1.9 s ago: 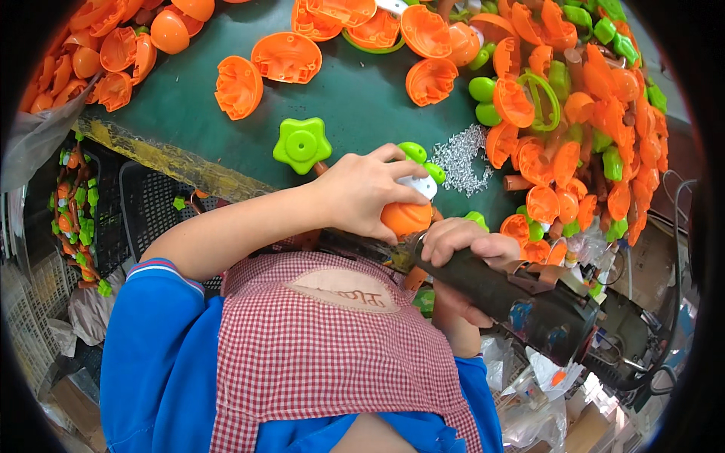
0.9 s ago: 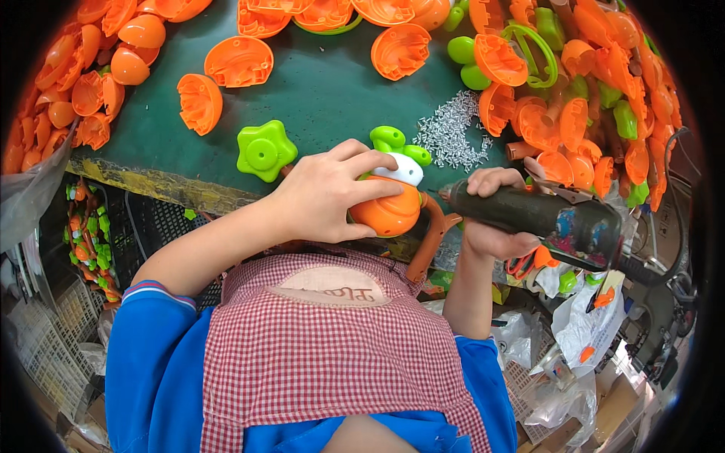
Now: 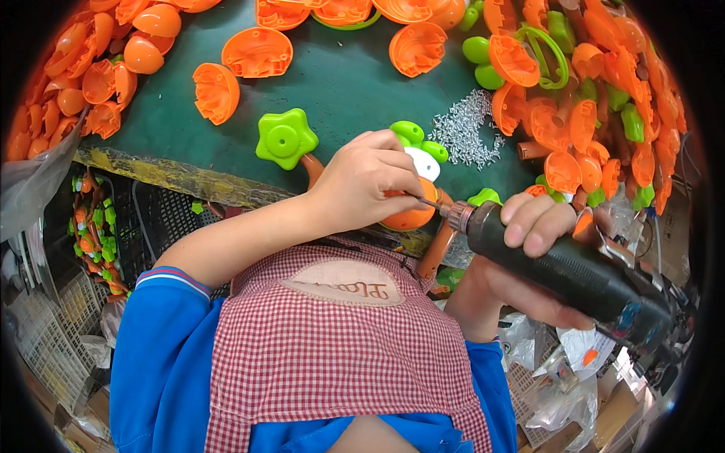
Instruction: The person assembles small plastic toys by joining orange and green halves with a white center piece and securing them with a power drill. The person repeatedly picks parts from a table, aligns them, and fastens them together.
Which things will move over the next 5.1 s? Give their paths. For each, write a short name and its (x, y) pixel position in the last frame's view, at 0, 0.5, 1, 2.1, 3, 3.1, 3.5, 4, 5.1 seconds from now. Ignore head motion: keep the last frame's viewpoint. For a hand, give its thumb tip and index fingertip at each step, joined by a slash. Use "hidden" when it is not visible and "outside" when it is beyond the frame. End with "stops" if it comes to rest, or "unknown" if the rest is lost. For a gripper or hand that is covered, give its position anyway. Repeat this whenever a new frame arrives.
black power drill: (566, 275) (549, 252) (502, 193) (597, 244) (574, 227) (569, 233) (559, 246) (591, 208) (591, 208)
assembled orange toy with branches: (408, 198) (406, 194) (411, 193) (116, 205) outside stops
left hand: (412, 209)/(417, 195) (399, 215)/(395, 138) (399, 229)/(387, 157) (80, 182)/(104, 144) outside outside unknown
right hand: (582, 351)/(614, 214) (569, 341)/(583, 167) (483, 274)/(436, 121) (618, 291)/(603, 223) (552, 218)/(564, 216) (546, 224)/(560, 221) (537, 233)/(545, 248) (553, 261)/(583, 282) (430, 181)/(420, 143)

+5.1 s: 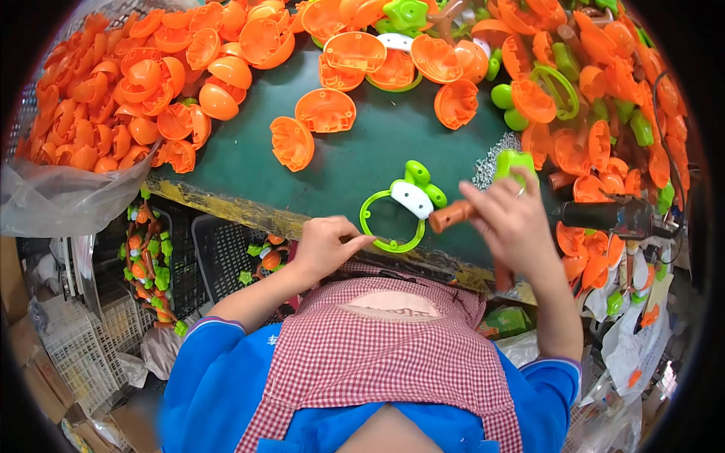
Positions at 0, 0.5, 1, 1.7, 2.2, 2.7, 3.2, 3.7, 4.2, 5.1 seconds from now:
green ring with white eyes: (402, 211) (406, 214) (410, 220) (435, 210) (442, 219) stops
brown branch with green star: (489, 213) (481, 244) (476, 247) (486, 236) (487, 251) (486, 248) (487, 242) (489, 247) (488, 247) (494, 259)
brown branch with green star: hidden hidden hidden hidden outside outside (350, 199) (360, 209) (371, 217) (371, 217)
orange notched half shell: (291, 144) (291, 144) (291, 144) (291, 144) (291, 144) (291, 144) (291, 144) (291, 144) (288, 148) (388, 125)
left hand: (365, 247)/(357, 235) (398, 262)/(401, 250) (399, 269)/(403, 256) (420, 259)/(419, 249) outside outside (358, 219)/(339, 197) (364, 232)/(353, 211) (299, 173)/(300, 158) (244, 72)/(226, 49)
right hand: (476, 217)/(466, 184) (477, 237)/(478, 216) (467, 241)/(467, 220) (465, 247)/(471, 215) (446, 259)/(438, 250) (443, 259)/(433, 251) (436, 261)/(439, 254) (441, 270)/(438, 263) (438, 267)/(439, 252) (470, 239)/(471, 235)

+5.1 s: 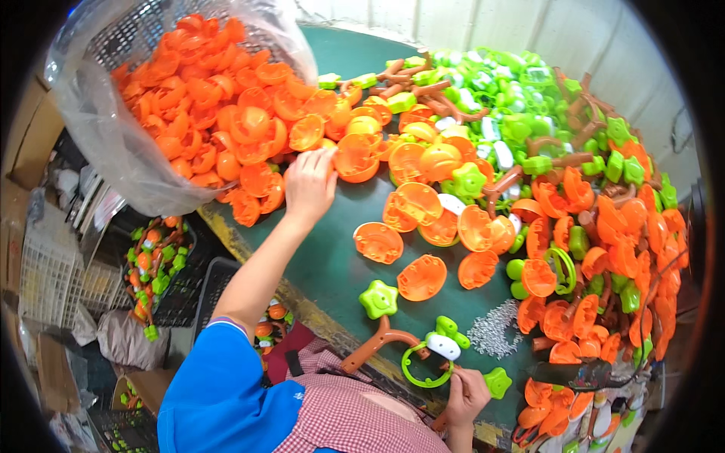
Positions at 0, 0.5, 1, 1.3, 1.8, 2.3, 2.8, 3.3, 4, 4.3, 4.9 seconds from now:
green ring with white eyes: (433, 356) (455, 370) (442, 361) (425, 352) (443, 340) (430, 352) (425, 356) (426, 354) (428, 350) (436, 350) (437, 355)
brown branch with green star: (467, 396) (473, 382) (473, 382) (473, 382) (473, 382) (473, 382) (461, 384) stops
orange back half shell: (353, 156) (375, 156) (456, 360) (464, 373) (407, 393) (417, 363) (415, 365) (416, 366) (409, 364) hidden hidden
orange face half shell: (477, 270) (477, 270) (477, 270) (477, 270) (477, 270) (477, 270) (477, 270) (475, 264) (444, 368) (422, 367) (424, 369)
left hand: (332, 173)/(328, 146) (357, 155)/(361, 140) (410, 369)/(438, 324) (423, 343)/(418, 335) (457, 317)/(439, 330) (447, 339)/(437, 338) (443, 345)/(429, 338) (441, 348)/(425, 341) (447, 342)/(422, 342) (448, 344)/(419, 342) (424, 383)/(429, 342)
right hand: (452, 376)/(454, 374) (444, 373)/(469, 355) (473, 371)/(491, 352) (483, 375)/(482, 362) (420, 395)/(423, 371) (440, 376)/(430, 357) (451, 381)/(461, 369) (482, 279)/(475, 263) (423, 385)/(462, 349) (404, 387)/(438, 354) (410, 390)/(442, 362)

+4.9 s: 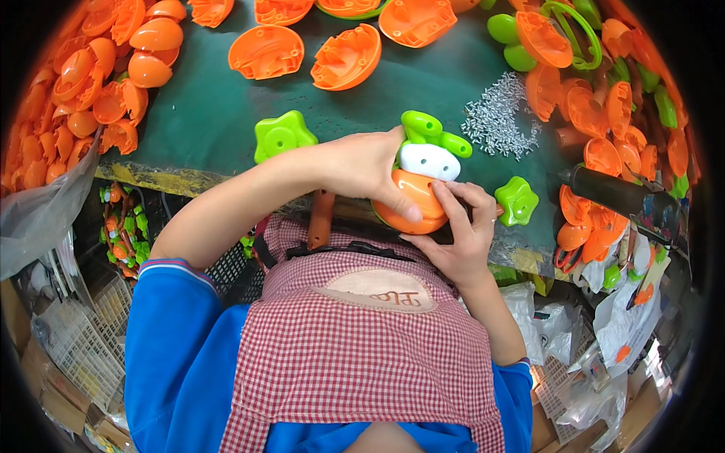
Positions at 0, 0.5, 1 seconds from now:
green ring with white eyes: (424, 173) (432, 163) (437, 159)
brown branch with green star: (324, 198) (336, 187) (339, 190)
orange face half shell: (412, 202) (425, 193) (426, 190)
left hand: (419, 224)/(409, 155) (418, 207)/(400, 131) (449, 160)/(463, 111)
right hand: (407, 232)/(434, 184) (621, 195)/(616, 158) (641, 211)/(631, 141)

